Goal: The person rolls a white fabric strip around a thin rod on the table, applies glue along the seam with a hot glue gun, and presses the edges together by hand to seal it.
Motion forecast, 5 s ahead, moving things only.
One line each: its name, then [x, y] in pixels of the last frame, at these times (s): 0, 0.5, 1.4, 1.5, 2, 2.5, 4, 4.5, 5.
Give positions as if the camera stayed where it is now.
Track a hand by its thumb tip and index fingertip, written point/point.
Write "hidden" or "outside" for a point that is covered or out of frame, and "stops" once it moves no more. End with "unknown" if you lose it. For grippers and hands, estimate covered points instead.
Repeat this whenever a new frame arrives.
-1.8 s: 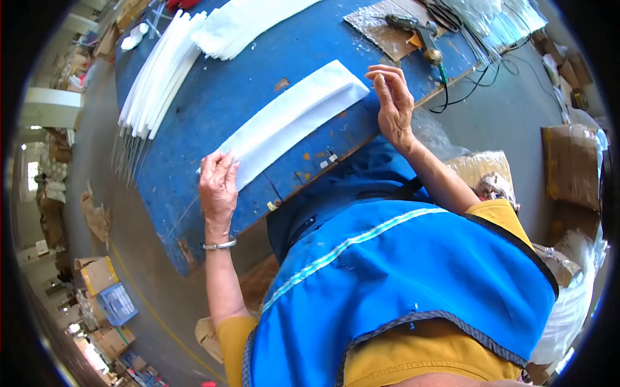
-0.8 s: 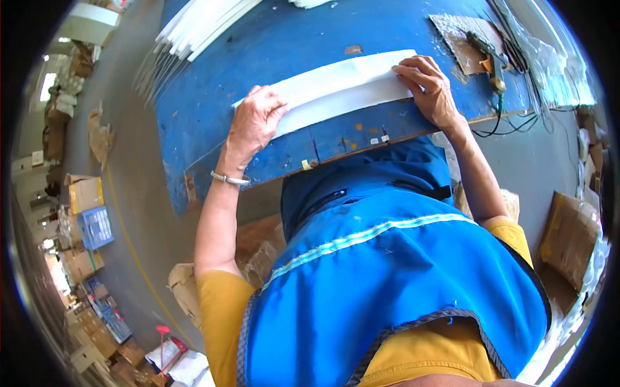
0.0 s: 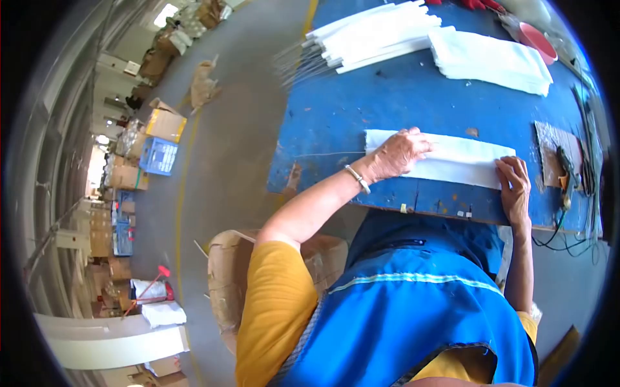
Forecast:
hot glue gun: [568, 170] [568, 170] [568, 169] [568, 169] [566, 165] [428, 194] [459, 183] [505, 195] [528, 201]
left hand: [422, 155]/[430, 153] [433, 159]/[440, 155] stops
right hand: [501, 170]/[500, 162] [502, 171]/[499, 161] [566, 181]/[568, 192] [565, 182]/[567, 191] [554, 180]/[553, 179] [415, 216]/[420, 203] [447, 204]/[453, 186] [495, 214]/[502, 202] [517, 218]/[526, 211]

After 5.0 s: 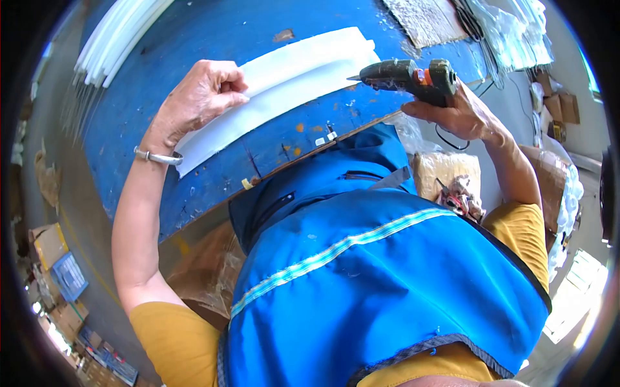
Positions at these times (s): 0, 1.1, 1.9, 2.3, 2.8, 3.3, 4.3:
white fabric strip: [273, 86] [273, 86] [286, 72] [294, 70] [293, 70] [288, 67] [266, 82]
thin white rod with wire core: [271, 82] [286, 74] [297, 71] [298, 69] [297, 70] [303, 70] [275, 86]
hot glue gun: [411, 79] [440, 80] [449, 37] [456, 45] stops
left hand: [242, 100]/[237, 95] [246, 103]/[249, 89] [243, 101]/[254, 88] [244, 103]/[256, 91] [241, 104]/[249, 95] [240, 105]/[249, 99] [237, 101]/[243, 101]
right hand: [406, 109]/[412, 90] [431, 102]/[437, 93] [451, 49]/[458, 57] [400, 83]/[396, 70] [392, 73]/[392, 67] [381, 45]/[384, 43] [337, 71]/[330, 60]

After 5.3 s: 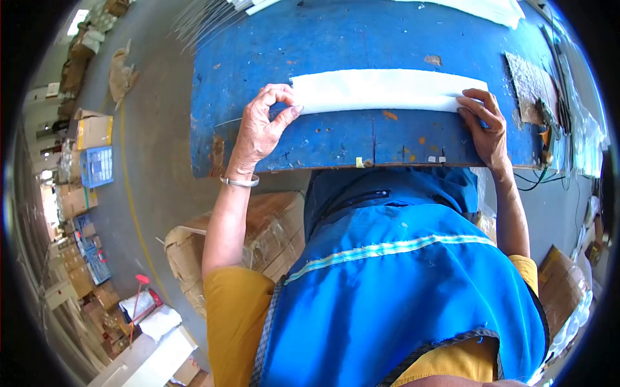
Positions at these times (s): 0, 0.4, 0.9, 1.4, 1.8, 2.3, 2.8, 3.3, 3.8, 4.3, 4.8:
white fabric strip: [387, 89] [390, 89] [393, 89] [399, 91] [401, 95] [397, 94] stops
thin white rod with wire core: [387, 101] [390, 101] [393, 102] [400, 103] [401, 105] [397, 104] stops
left hand: [297, 109]/[294, 106] [294, 99]/[292, 100] [295, 98]/[289, 97] [297, 109]/[304, 78] [297, 105]/[292, 94] [317, 128]/[294, 91] [303, 120]/[291, 112] [295, 108]/[287, 107] [265, 103]/[259, 92] [327, 123]/[328, 106] [315, 117]/[315, 102]

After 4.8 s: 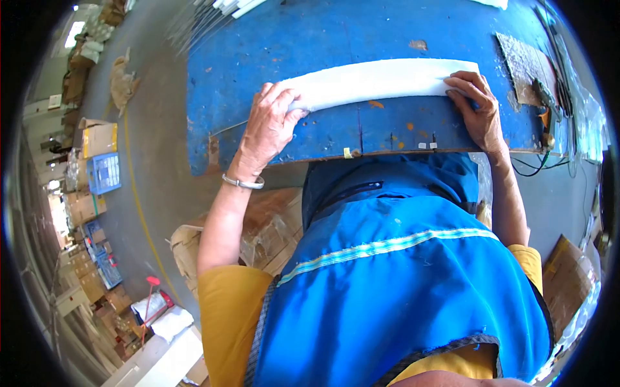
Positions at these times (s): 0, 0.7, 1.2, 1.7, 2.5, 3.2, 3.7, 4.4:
white fabric strip: [378, 79] [379, 77] [378, 78] [382, 79] [387, 79] [387, 80] [385, 80] [393, 77]
thin white rod with wire core: [379, 90] [379, 88] [378, 88] [383, 90] [388, 89] [388, 90] [386, 91] [394, 87]
left hand: [301, 111]/[299, 96] [299, 108]/[296, 96] [298, 111]/[296, 95] [300, 113]/[276, 86] [335, 103]/[329, 90] [366, 100]/[363, 88] [382, 102]/[373, 79] [399, 98]/[389, 85]

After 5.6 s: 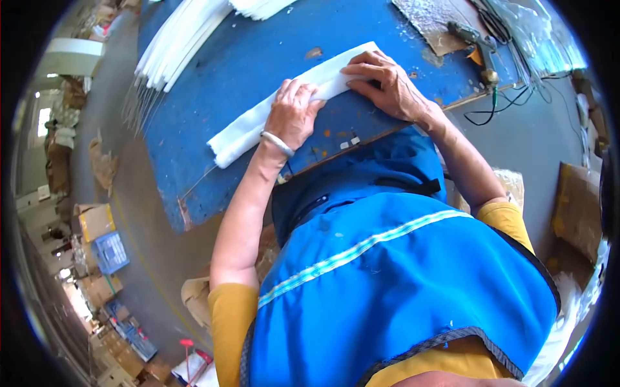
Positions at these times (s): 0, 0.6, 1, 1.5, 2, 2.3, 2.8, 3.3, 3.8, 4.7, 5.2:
white fabric strip: [291, 97] [289, 101] [282, 108] [281, 105] [282, 106] [282, 103] [284, 97] [286, 106] [291, 97] [305, 87] [297, 89]
thin white rod with wire core: [295, 104] [294, 108] [288, 115] [286, 113] [288, 114] [286, 110] [290, 103] [292, 112] [298, 105] [311, 96] [302, 98]
right hand: [354, 83]/[347, 71] [330, 97]/[325, 86] [331, 99]/[326, 88] [330, 97]/[321, 85] [330, 97]/[321, 86] [329, 95]/[319, 85] [330, 95]/[321, 86] [332, 100]/[324, 90] [332, 99]/[325, 89] [333, 99]/[329, 85] [337, 100]/[331, 85]

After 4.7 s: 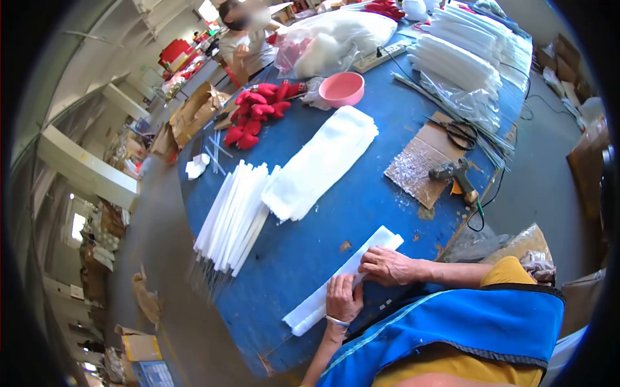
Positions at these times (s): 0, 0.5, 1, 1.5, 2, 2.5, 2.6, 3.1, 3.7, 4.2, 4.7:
white fabric strip: [346, 276] [341, 277] [339, 283] [350, 274] [352, 273] [346, 278] [345, 280] [340, 288] [342, 289] [337, 289] [344, 283]
thin white rod with wire core: [352, 281] [346, 283] [344, 289] [356, 280] [356, 280] [352, 284] [350, 287] [346, 294] [348, 294] [343, 294] [350, 288]
left hand: [359, 282]/[353, 275] [359, 283]/[353, 276] [195, 290]/[174, 292] [341, 305]/[330, 297] stops

